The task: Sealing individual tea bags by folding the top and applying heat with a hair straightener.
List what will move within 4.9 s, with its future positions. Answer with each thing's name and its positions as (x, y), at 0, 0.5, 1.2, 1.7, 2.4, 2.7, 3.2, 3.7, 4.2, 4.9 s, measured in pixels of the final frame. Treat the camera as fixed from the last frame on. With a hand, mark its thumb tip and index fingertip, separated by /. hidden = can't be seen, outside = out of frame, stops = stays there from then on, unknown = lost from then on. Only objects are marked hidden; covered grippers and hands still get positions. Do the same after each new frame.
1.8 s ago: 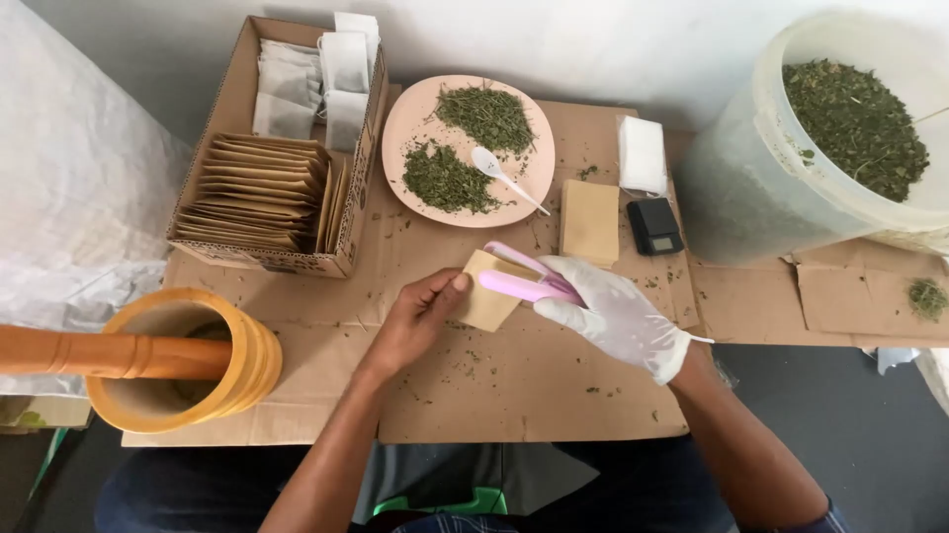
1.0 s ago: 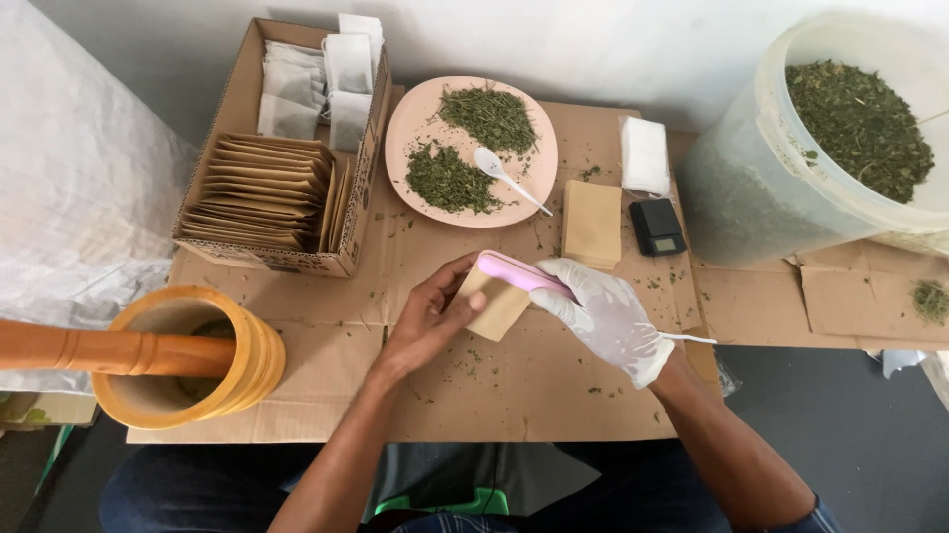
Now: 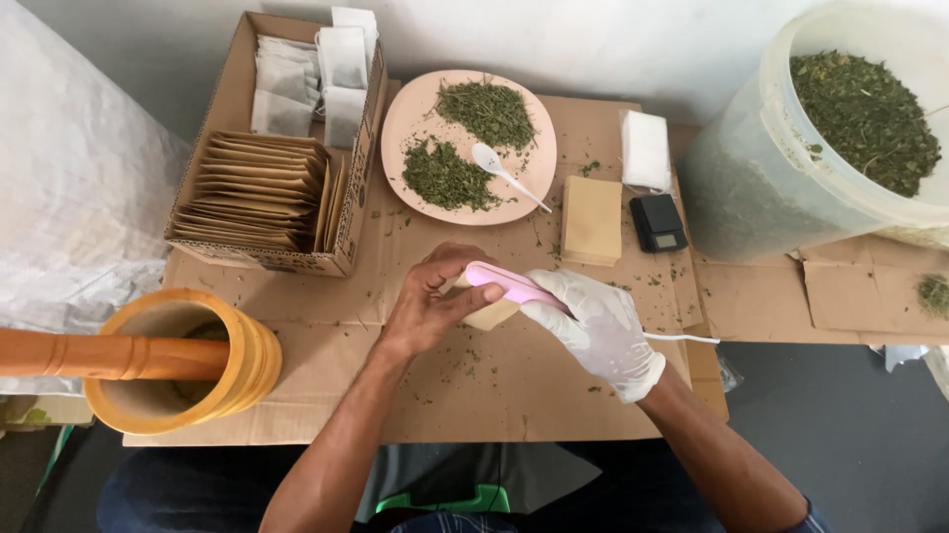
pink hair straightener: (522, 289) (523, 278) (529, 287) (524, 269) (518, 266) (515, 266) (512, 265) (552, 247) (532, 285) (545, 291)
brown paper pouch: (488, 303) (488, 298) (492, 303) (491, 305) (485, 292) (484, 294) (480, 295) (451, 267) (434, 237) (463, 238)
left hand: (503, 292)/(502, 271) (506, 291)/(501, 274) (507, 294)/(498, 300) (505, 276)/(504, 281) (486, 266)/(487, 277) (475, 263)/(482, 276) (465, 258)/(480, 272) (417, 246)/(433, 252) (387, 220)/(414, 234) (419, 223)/(443, 224)
right hand: (522, 305)/(527, 273) (528, 284)/(517, 278) (535, 287)/(523, 301) (529, 282)/(536, 253) (517, 273)/(518, 257) (517, 273)/(518, 262) (512, 271)/(512, 261) (537, 269)/(557, 233) (533, 302)/(540, 257) (496, 241)/(498, 234)

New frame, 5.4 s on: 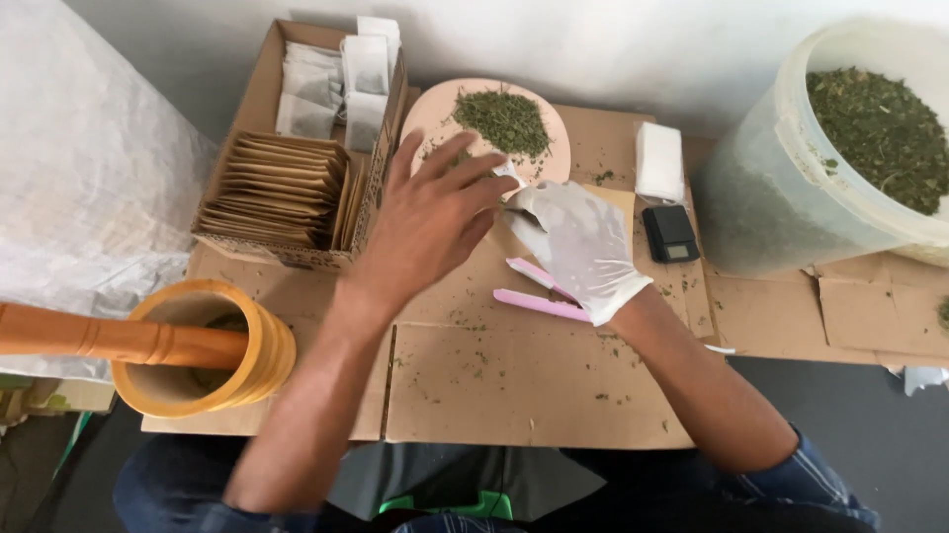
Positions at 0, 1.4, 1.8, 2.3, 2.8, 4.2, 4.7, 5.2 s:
brown paper pouch: (512, 212) (307, 104) (311, 125) (312, 133) (306, 138) stops
white tea bag: hidden hidden hidden hidden hidden (350, 105) (445, 84) (549, 275)
white tea bag: hidden hidden hidden hidden hidden (339, 109) (426, 90) (535, 275)
left hand: (491, 215)/(515, 188) (263, 80)/(264, 84) (267, 111)/(270, 112) (267, 123)/(269, 134) (281, 135)/(294, 126) (319, 71)/(326, 76) (402, 52)/(419, 53) (529, 253)/(538, 249)
right hand: (512, 218)/(511, 207) (593, 245)/(587, 235) (580, 276)/(575, 267) (577, 284)/(569, 277) (554, 299)/(548, 288) (484, 342)/(477, 345) (543, 292)/(532, 289) (557, 268)/(563, 252)

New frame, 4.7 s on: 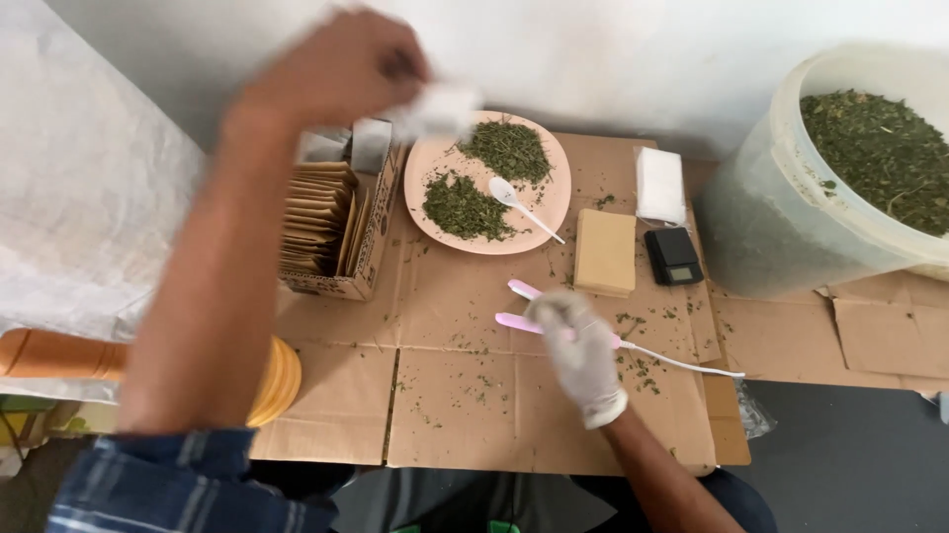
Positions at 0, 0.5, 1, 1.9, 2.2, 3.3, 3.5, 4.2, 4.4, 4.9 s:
white tea bag: (445, 113) (548, 294) (540, 296) (554, 261) (550, 257) (564, 271) (579, 267) (648, 243) (609, 251) (577, 285)
white tea bag: (427, 118) (533, 294) (505, 309) (512, 272) (513, 277) (519, 271) (536, 275) (535, 265) (554, 269) (555, 269)
left hand: (404, 84)/(420, 85) (527, 272)/(536, 268) (515, 268)/(524, 260) (531, 235)/(536, 227) (525, 223)/(536, 213) (547, 227)/(555, 219) (541, 232)/(554, 210) (539, 269)/(547, 231) (548, 264)/(556, 250) (559, 256)/(561, 245)
right hand: (544, 310)/(533, 308) (557, 288)/(563, 271) (539, 280)/(540, 277) (506, 296)/(523, 250) (523, 301)/(523, 295) (581, 270)/(583, 270) (597, 269)/(596, 271) (670, 248)/(665, 245) (625, 256)/(623, 250) (593, 274)/(577, 274)

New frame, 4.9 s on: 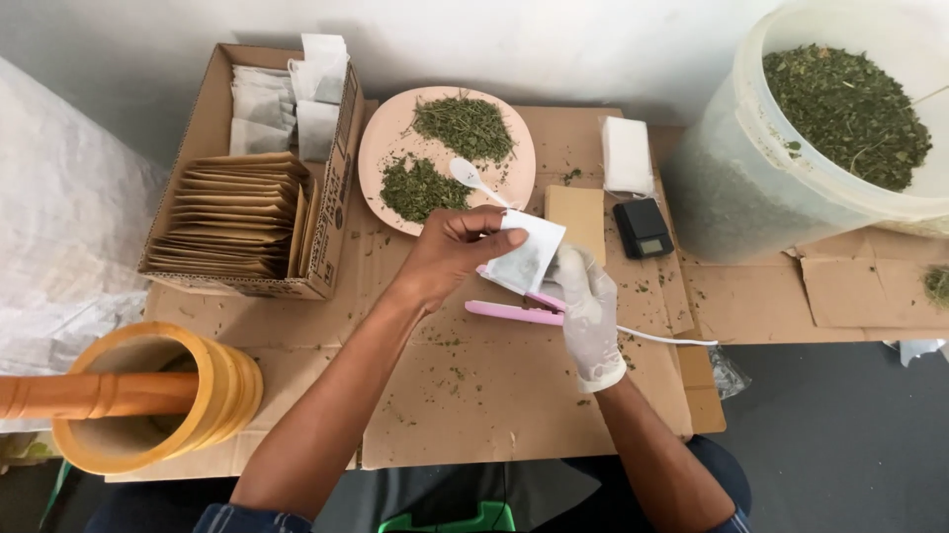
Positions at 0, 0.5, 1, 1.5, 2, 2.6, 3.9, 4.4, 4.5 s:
white tea bag: (546, 266) (553, 244) (562, 246) (543, 253) (538, 274) (536, 276) (492, 274) (449, 264) (451, 262)
white tea bag: (520, 252) (510, 239) (305, 75) (330, 63) (320, 78) stops
left hand: (524, 238)/(526, 226) (506, 238)/(525, 215) (279, 59)/(303, 28) (315, 65)/(319, 22) (535, 262)/(548, 240) (484, 237)/(493, 232) (487, 300)/(441, 219) (442, 277)/(427, 202) (443, 278)/(428, 204)
right hand: (561, 254)/(545, 255) (558, 248)/(553, 243) (574, 251)/(563, 239) (553, 256)/(535, 260) (551, 275)/(548, 272) (552, 270)/(549, 267) (512, 267)/(511, 260) (527, 332)/(537, 280) (525, 329)/(532, 288)

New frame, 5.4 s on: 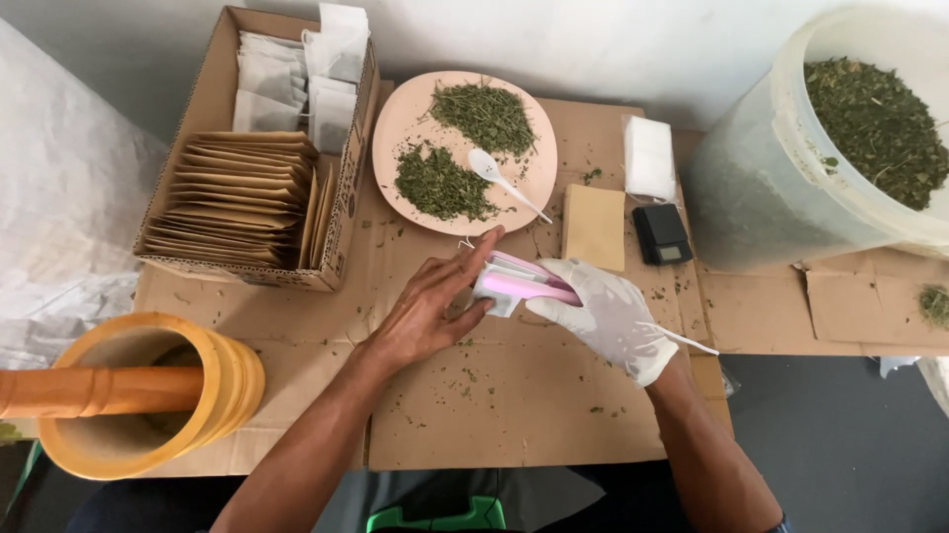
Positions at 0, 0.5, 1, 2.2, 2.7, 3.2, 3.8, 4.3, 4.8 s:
left hand: (488, 305)/(498, 234) (491, 305)/(500, 234) (490, 306)/(500, 235) (488, 308)/(493, 232) (492, 296)/(492, 227) (490, 294)/(491, 228) (491, 292)/(486, 228) stops
right hand: (529, 303)/(540, 265) (520, 300)/(531, 268) (518, 297)/(528, 268) (516, 300)/(525, 271) (513, 296)/(520, 275) (507, 288)/(510, 278) (511, 288)/(510, 284) (517, 298)/(527, 272) (518, 295)/(525, 270)

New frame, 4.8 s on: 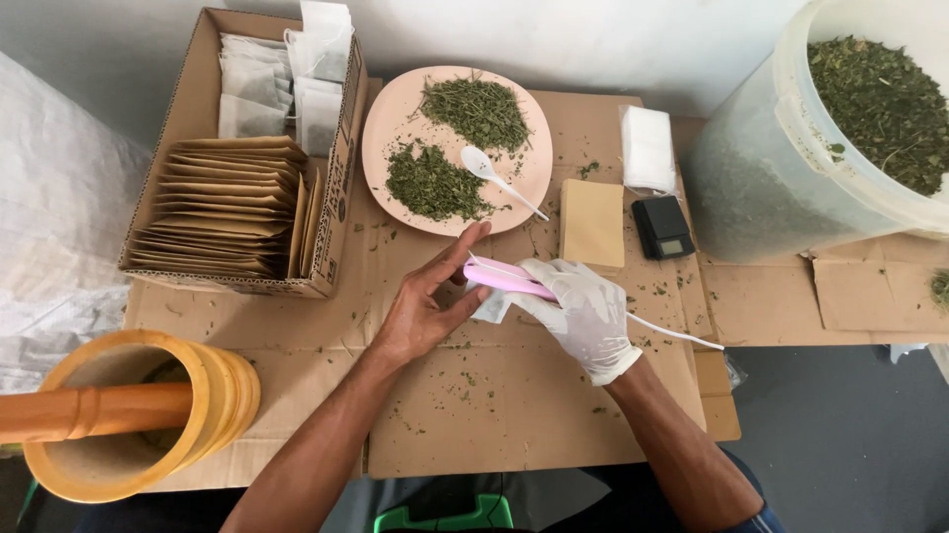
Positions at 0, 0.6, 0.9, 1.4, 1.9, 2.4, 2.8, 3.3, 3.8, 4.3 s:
right hand: (515, 296)/(521, 270) (515, 295)/(522, 269) (514, 294)/(523, 270) (517, 295)/(525, 270) (514, 295)/(522, 268) (508, 294)/(517, 269) (503, 293)/(511, 272) (509, 291)/(508, 284) stops

